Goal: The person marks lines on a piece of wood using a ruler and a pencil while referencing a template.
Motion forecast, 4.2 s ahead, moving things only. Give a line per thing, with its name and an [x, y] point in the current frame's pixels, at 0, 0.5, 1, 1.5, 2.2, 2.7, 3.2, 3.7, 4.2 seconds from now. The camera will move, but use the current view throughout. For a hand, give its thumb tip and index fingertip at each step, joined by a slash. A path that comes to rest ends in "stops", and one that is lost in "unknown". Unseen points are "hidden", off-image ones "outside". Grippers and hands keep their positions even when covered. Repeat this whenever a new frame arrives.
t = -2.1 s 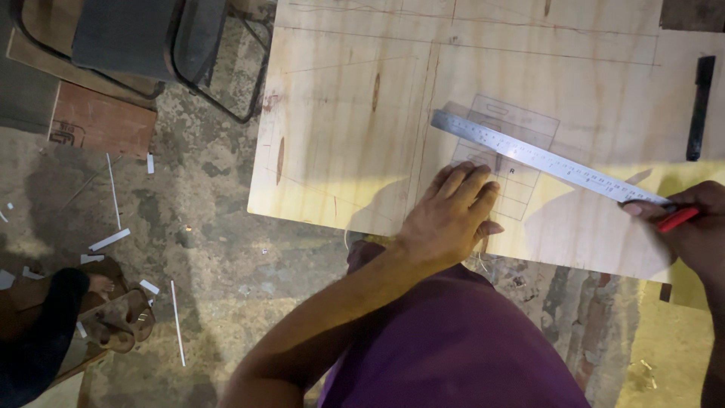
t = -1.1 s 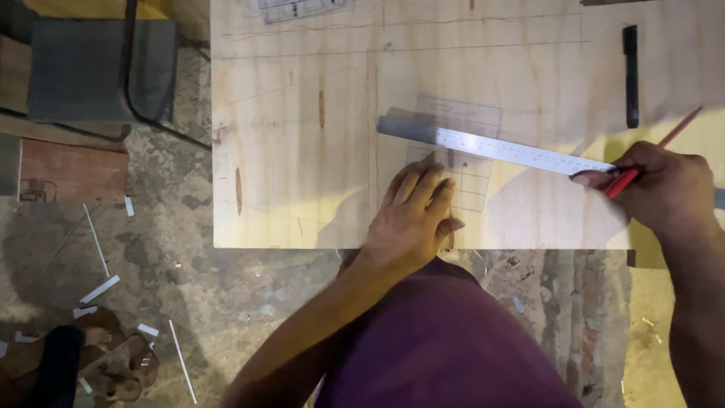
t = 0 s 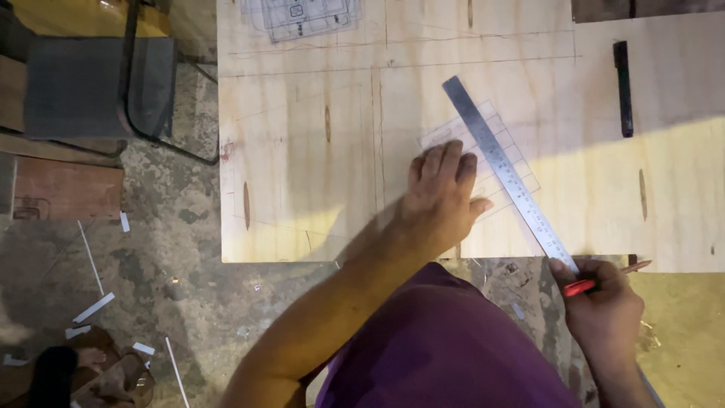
long steel ruler: [544, 232] [546, 238] [542, 242] [543, 258] [542, 231] [480, 248] [474, 260] [496, 283] [486, 279]
red pencil: [606, 278] [607, 285] [602, 292] [593, 291] [581, 318] [511, 316] [488, 337] [500, 358] [501, 355]
clear plastic template marked R: [478, 165] [474, 166] [475, 165] [475, 165] [450, 168] [399, 153] [385, 142] [405, 136] [410, 136]
left hand: [489, 207]/[470, 158] [486, 210]/[469, 155] [485, 208]/[468, 153] [485, 211]/[470, 155] [451, 212]/[449, 154] [415, 191]/[421, 138] [413, 178]/[420, 128] stops
right hand: [557, 264]/[578, 268] [555, 268]/[580, 281] [552, 272]/[574, 287] [543, 275]/[567, 286] [546, 293]/[553, 301] [481, 294]/[488, 300] [465, 307]/[474, 320] [480, 326]/[482, 337] [474, 323]/[476, 335]

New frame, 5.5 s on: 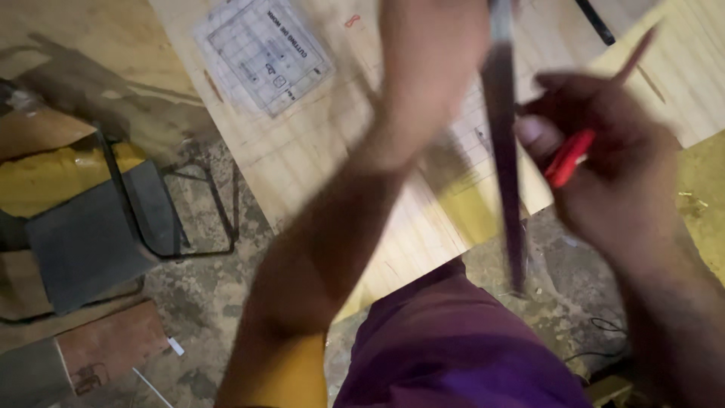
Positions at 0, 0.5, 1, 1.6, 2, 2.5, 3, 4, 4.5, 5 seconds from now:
long steel ruler: [501, 79] [423, 166] [386, 284] [393, 286] [394, 284] [395, 282] [382, 288] [387, 283] [365, 189] [317, 156]
red pencil: [600, 108] [693, 178] [620, 209] [635, 208] [635, 210] [694, 221] [673, 222] [649, 223] [678, 173] [645, 148]
left hand: outside [420, 171]/[406, 183] [450, 264]/[418, 252] [456, 266]/[422, 259] [460, 261]/[426, 256] [459, 257]/[428, 245] [452, 255]/[416, 256] [457, 253]/[418, 251] [387, 180]/[353, 199] [381, 131]/[339, 131]
right hand: [536, 143]/[548, 104] [646, 165]/[648, 163] [568, 222]/[577, 211] [580, 218]/[588, 209] [583, 217]/[592, 209] [643, 199]/[619, 205] [618, 207]/[630, 201] [599, 194]/[607, 207] [615, 162]/[621, 159] [586, 142]/[593, 146]

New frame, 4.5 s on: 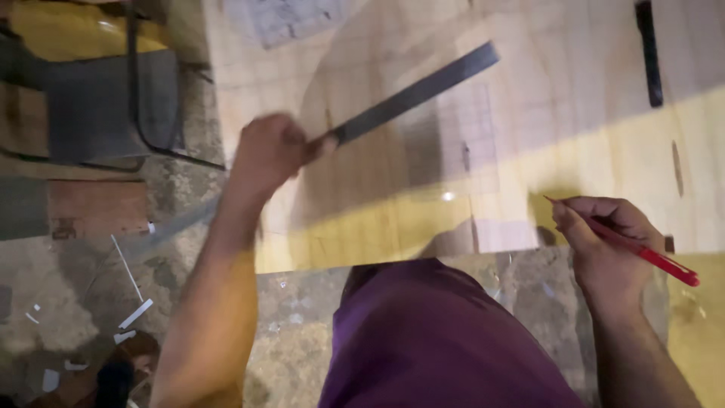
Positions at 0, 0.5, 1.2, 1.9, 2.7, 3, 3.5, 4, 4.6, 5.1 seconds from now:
long steel ruler: [308, 150] [288, 106] [284, 107] [280, 101] [263, 106] [260, 104] [342, 43] [415, 79] [488, 115] [490, 128]
red pencil: [623, 241] [604, 205] [598, 205] [594, 185] [532, 84] [531, 81] [595, 224] [518, 257] [523, 290] [572, 265]
left hand: [332, 148]/[295, 156] [357, 102]/[319, 89] [355, 104]/[323, 85] [351, 94]/[326, 70] [347, 100]/[318, 85] [344, 97]/[315, 82] outside/[357, 16] unknown
right hand: [566, 209]/[574, 208] [551, 180]/[556, 186] [555, 184]/[560, 191] [560, 173]/[562, 176] [495, 71]/[498, 66] [502, 65]/[502, 68] [573, 180]/[562, 166] [482, 244]/[508, 210] [503, 269]/[515, 259] [533, 241]/[536, 236]

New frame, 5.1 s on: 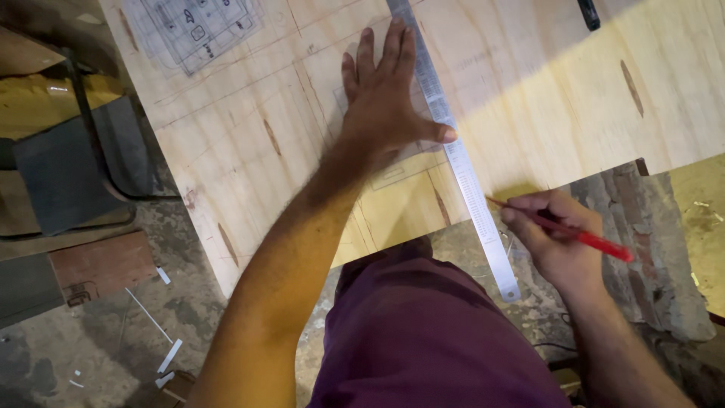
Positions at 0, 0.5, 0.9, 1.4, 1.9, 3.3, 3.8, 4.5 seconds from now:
long steel ruler: [438, 108] [438, 110] [439, 106] [439, 105] [439, 109] [437, 113] [467, 56] [475, 87]
red pencil: [561, 229] [554, 226] [546, 232] [546, 232] [470, 79] [533, 272] [578, 253] [609, 310]
left hand: [444, 146]/[405, 29] [443, 147]/[405, 29] [446, 144]/[405, 27] [448, 146]/[406, 29] [448, 147]/[405, 31] [445, 147]/[397, 35] [395, 177]/[357, 80] [362, 154]/[322, 78]
right hand: [514, 213]/[517, 207] [505, 212]/[507, 202] [499, 214]/[506, 208] [496, 213]/[505, 205] [447, 102]/[456, 103] [514, 255]/[511, 233] [544, 239]/[570, 222] [558, 294]/[559, 290]

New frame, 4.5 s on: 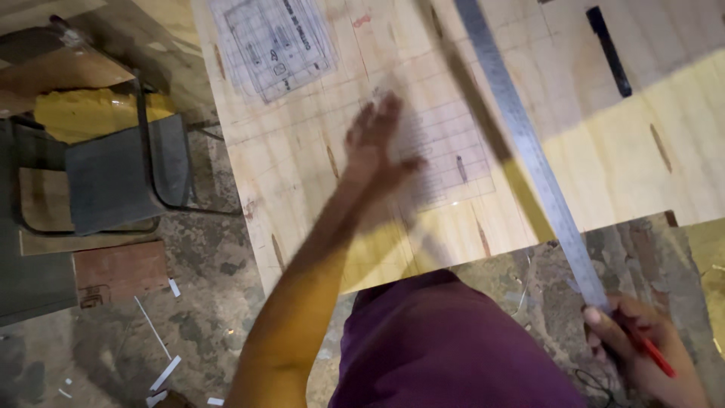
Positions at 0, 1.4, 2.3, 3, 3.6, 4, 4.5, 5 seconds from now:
long steel ruler: [518, 122] [485, 76] [357, 63] [362, 67] [363, 66] [363, 67] [366, 67] [369, 68]
red pencil: [643, 342] [468, 213] [468, 266] [450, 271] [441, 266] [446, 259] [479, 207] [455, 263]
clear plastic template marked R: [439, 155] [439, 155] [439, 155] [439, 155] [439, 155] [439, 155] [474, 150] [498, 170]
left hand: [419, 167]/[393, 98] [488, 79]/[500, 87] [363, 80]/[349, 54] [362, 77]/[347, 51] [368, 71]/[352, 52] [366, 73]/[356, 51] [367, 72]/[352, 51] [371, 71]/[350, 50]
right hand: [591, 322]/[591, 320] [452, 198]/[456, 184] [437, 256]/[460, 231] [423, 268]/[441, 236] [416, 269]/[426, 234] [414, 254]/[428, 225] [450, 203]/[475, 175] [435, 247]/[444, 235]

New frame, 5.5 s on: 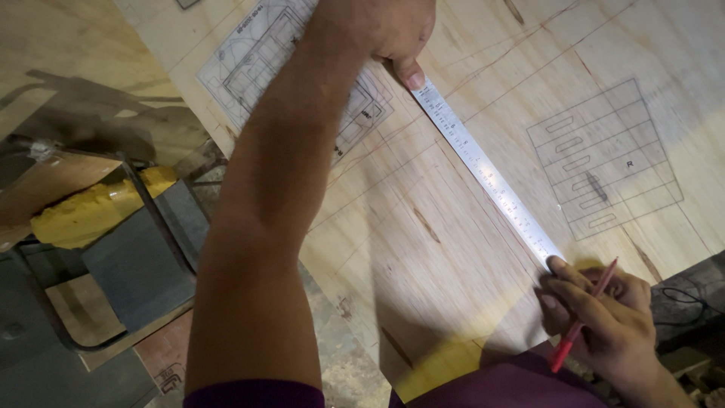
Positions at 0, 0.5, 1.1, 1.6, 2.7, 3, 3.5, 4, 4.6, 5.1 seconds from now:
long steel ruler: [417, 84] [428, 100] [432, 104] [436, 106] [454, 90] [453, 90] [430, 106] [430, 98] [436, 96] [457, 66]
red pencil: [585, 316] [582, 327] [579, 325] [582, 331] [635, 333] [636, 331] [642, 328] [661, 340] [603, 311] [626, 281]
left hand: [420, 86]/[394, 65] [436, 119]/[425, 85] [438, 110]/[424, 87] [442, 112]/[433, 83] [460, 99]/[441, 73] [454, 103]/[439, 75] [442, 114]/[432, 85] [434, 110]/[430, 80] [442, 109]/[433, 77] [467, 80]/[452, 47]
right hand: [544, 300]/[554, 283] [543, 312]/[552, 286] [539, 314]/[551, 288] [542, 321]/[554, 289] [588, 304]/[594, 287] [585, 297]/[595, 289] [588, 304]/[591, 288] [613, 307]/[612, 292] [541, 299]/[579, 278] [576, 260]/[602, 249]

